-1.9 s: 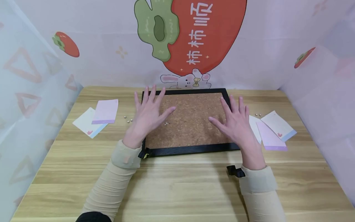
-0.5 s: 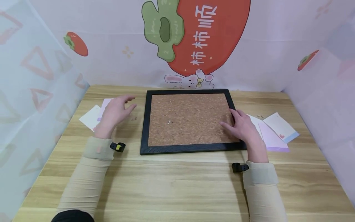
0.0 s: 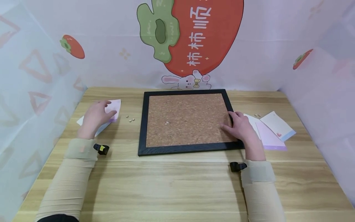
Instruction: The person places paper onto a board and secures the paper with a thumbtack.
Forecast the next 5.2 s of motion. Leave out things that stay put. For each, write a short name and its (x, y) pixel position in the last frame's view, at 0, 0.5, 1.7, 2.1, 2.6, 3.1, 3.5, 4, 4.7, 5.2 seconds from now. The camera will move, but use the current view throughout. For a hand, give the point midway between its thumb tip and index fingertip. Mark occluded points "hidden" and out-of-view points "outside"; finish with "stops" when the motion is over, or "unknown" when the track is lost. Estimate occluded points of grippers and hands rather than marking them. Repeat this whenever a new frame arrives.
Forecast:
pink note paper with purple border: (109, 110) (109, 111) (109, 111) (112, 109) (113, 108) (110, 105) (111, 104) (109, 98) (124, 93) (136, 96)
left hand: (109, 107) (101, 111) (101, 117) (104, 117) (104, 114) (99, 108) (95, 102) (93, 96) (111, 94) (124, 98)

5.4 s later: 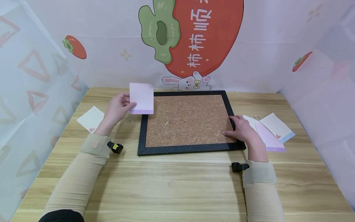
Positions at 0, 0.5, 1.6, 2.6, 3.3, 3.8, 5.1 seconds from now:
pink note paper with purple border: (141, 99) (149, 101) (158, 105) stops
left hand: (130, 100) (138, 103) (147, 106) (149, 107) (150, 112) stops

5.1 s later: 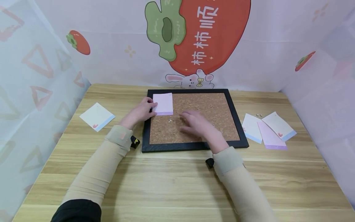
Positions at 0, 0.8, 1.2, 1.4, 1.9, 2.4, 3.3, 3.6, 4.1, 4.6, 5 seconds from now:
small metal thumbtack: hidden hidden hidden hidden hidden hidden (131, 114) (130, 114) (132, 112) (136, 109) (140, 108)
left hand: (154, 108) (154, 108) (153, 107) (152, 106) (139, 102) (129, 111) (127, 114) (127, 114) (128, 112) (133, 109) (138, 109)
right hand: (177, 122) (163, 119) stops

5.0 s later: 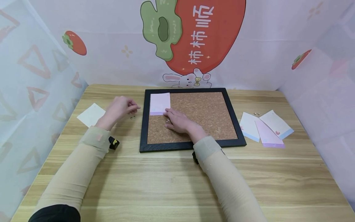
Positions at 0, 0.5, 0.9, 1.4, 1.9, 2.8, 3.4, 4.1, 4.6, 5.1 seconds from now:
small metal thumbtack: (138, 108) (144, 105) (149, 101) (154, 101) (158, 101) (160, 97) stops
left hand: (135, 109) (140, 105) (145, 100) (150, 101) (154, 101) (157, 97) stops

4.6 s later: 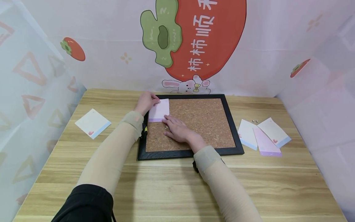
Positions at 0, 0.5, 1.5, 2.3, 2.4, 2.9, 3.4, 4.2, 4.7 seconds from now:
left hand: (156, 100) (156, 100) (155, 100) (155, 101) (155, 100) (154, 101) (155, 102) (151, 107) (147, 117)

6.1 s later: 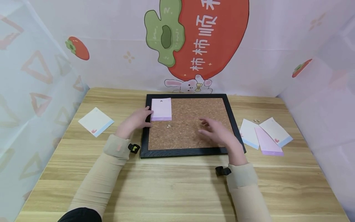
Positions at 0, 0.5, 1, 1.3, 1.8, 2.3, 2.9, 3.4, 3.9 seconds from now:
pink note paper with purple border: (268, 142) (268, 142) (268, 142) (268, 142) (266, 140) (265, 138) (263, 136) stops
white note paper with blue border: (276, 132) (276, 132) (276, 132) (276, 132) (275, 132) (277, 131) (278, 124) stops
right hand: (197, 125) (230, 124) (266, 134) (275, 141) (275, 151) (272, 149) (271, 141) (272, 140) (276, 138)

